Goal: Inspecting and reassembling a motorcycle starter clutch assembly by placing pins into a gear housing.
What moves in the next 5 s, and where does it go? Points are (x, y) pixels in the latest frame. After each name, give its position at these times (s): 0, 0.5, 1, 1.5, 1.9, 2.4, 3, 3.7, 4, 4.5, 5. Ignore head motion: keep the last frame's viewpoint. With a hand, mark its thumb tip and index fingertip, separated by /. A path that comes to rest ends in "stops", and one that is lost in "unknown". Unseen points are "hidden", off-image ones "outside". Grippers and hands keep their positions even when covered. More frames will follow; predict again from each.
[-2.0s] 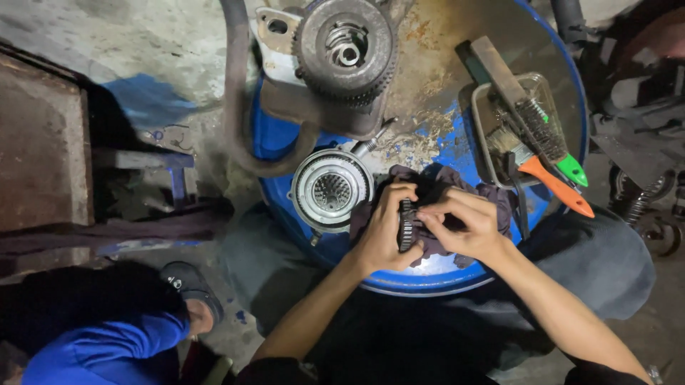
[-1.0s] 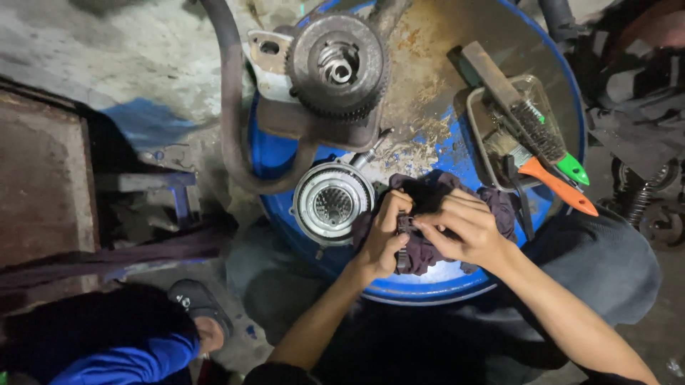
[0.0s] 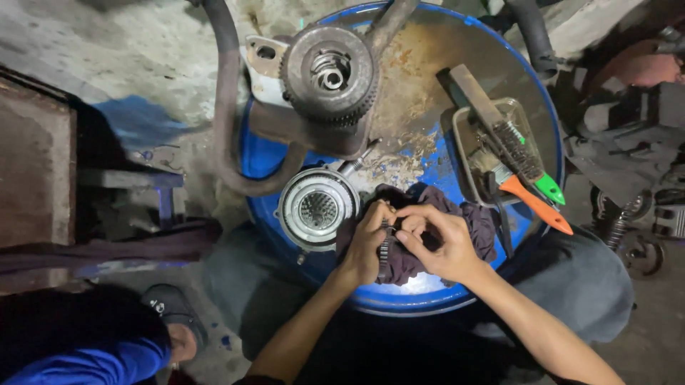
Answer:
toothed starter clutch gear: (384, 250) (391, 252) (389, 254) (395, 241) stops
left hand: (386, 230)/(392, 229) (385, 230)/(399, 226) (388, 229)/(397, 229) (407, 256)/(401, 227) (407, 255)/(403, 229) (406, 256)/(406, 230) (405, 255)/(402, 230) stops
right hand: (400, 229)/(398, 212) (406, 233)/(399, 234) (406, 232)/(396, 237) (407, 233)/(399, 233) (408, 234)/(398, 231) (407, 233)/(399, 231) (408, 234)/(401, 232) (409, 230)/(401, 226) (405, 231)/(398, 229) (404, 225)/(397, 225) (408, 224)/(400, 223)

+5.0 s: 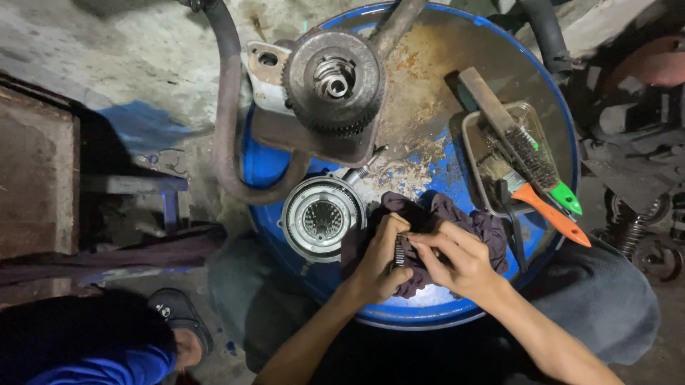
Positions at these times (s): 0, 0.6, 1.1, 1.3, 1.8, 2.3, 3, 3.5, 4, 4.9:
toothed starter clutch gear: (399, 252) (394, 253) (396, 254) (396, 254) (397, 267) stops
left hand: (412, 275)/(408, 238) (409, 273)/(406, 240) (408, 270)/(403, 241) (407, 272)/(403, 241) (406, 250)/(407, 244) (393, 233)/(409, 242) (395, 236)/(401, 246) (395, 238)/(401, 248) (392, 237)/(403, 244) (394, 245)/(409, 243)
right hand: (417, 239)/(408, 238) (414, 242)/(400, 240) (415, 244)/(412, 242) (408, 249)/(407, 246) (412, 244)/(412, 240) (412, 248)/(414, 232) (411, 248)/(422, 230) (410, 248)/(422, 243) (409, 242)/(409, 243) (417, 238)/(416, 242)

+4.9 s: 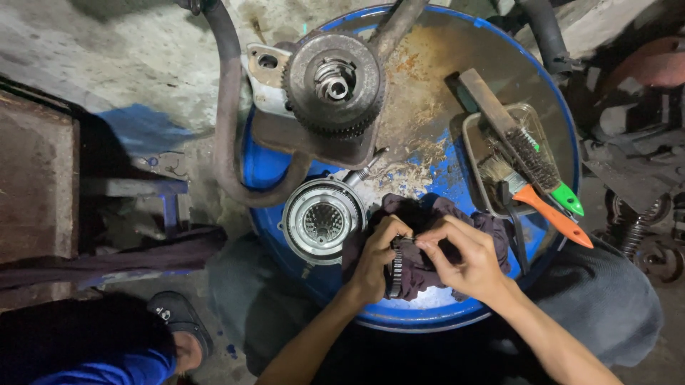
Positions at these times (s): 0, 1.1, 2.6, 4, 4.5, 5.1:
left hand: (395, 246)/(410, 243) (393, 249)/(405, 235) (397, 249)/(406, 224) (401, 258)/(410, 226) (396, 255)/(409, 224) (402, 255)/(396, 209)

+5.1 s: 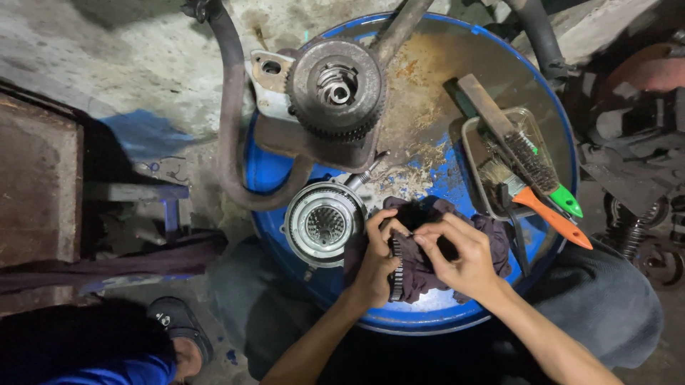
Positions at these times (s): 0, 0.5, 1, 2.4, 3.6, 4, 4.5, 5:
left hand: (403, 257)/(397, 212) (401, 256)/(400, 213) (401, 261)/(402, 215) (399, 262)/(404, 218) (401, 261)/(401, 214) (408, 266)/(401, 216) (409, 275)/(408, 219) (409, 273)/(409, 224)

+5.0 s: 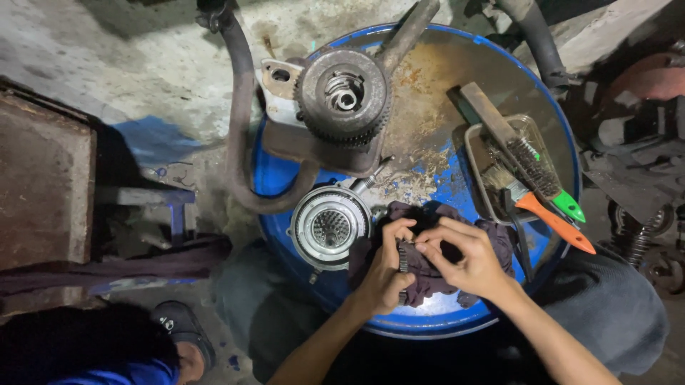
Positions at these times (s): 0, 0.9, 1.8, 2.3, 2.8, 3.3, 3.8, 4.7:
left hand: (414, 273)/(413, 225) (422, 280)/(414, 237) (425, 289)/(419, 234) stops

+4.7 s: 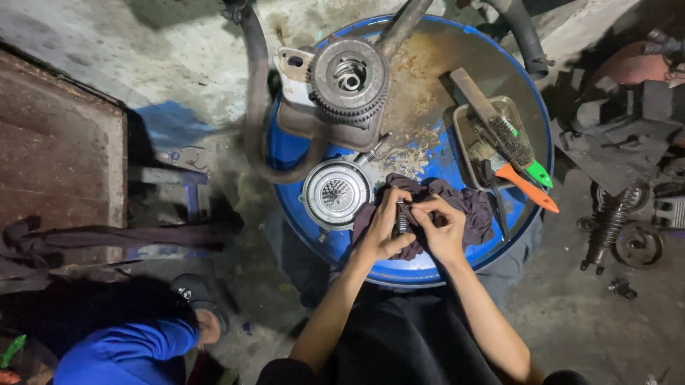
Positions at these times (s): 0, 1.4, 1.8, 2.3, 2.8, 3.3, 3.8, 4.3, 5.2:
toothed starter clutch gear: (401, 219) (397, 216) (399, 217) (399, 228) stops
left hand: (414, 240)/(410, 201) (413, 233)/(408, 199) (414, 233)/(408, 201) (403, 214)/(403, 206) (395, 207)/(404, 207) (402, 210)/(404, 206) (403, 208)/(404, 208) (398, 206)/(403, 212) (392, 204)/(403, 211)

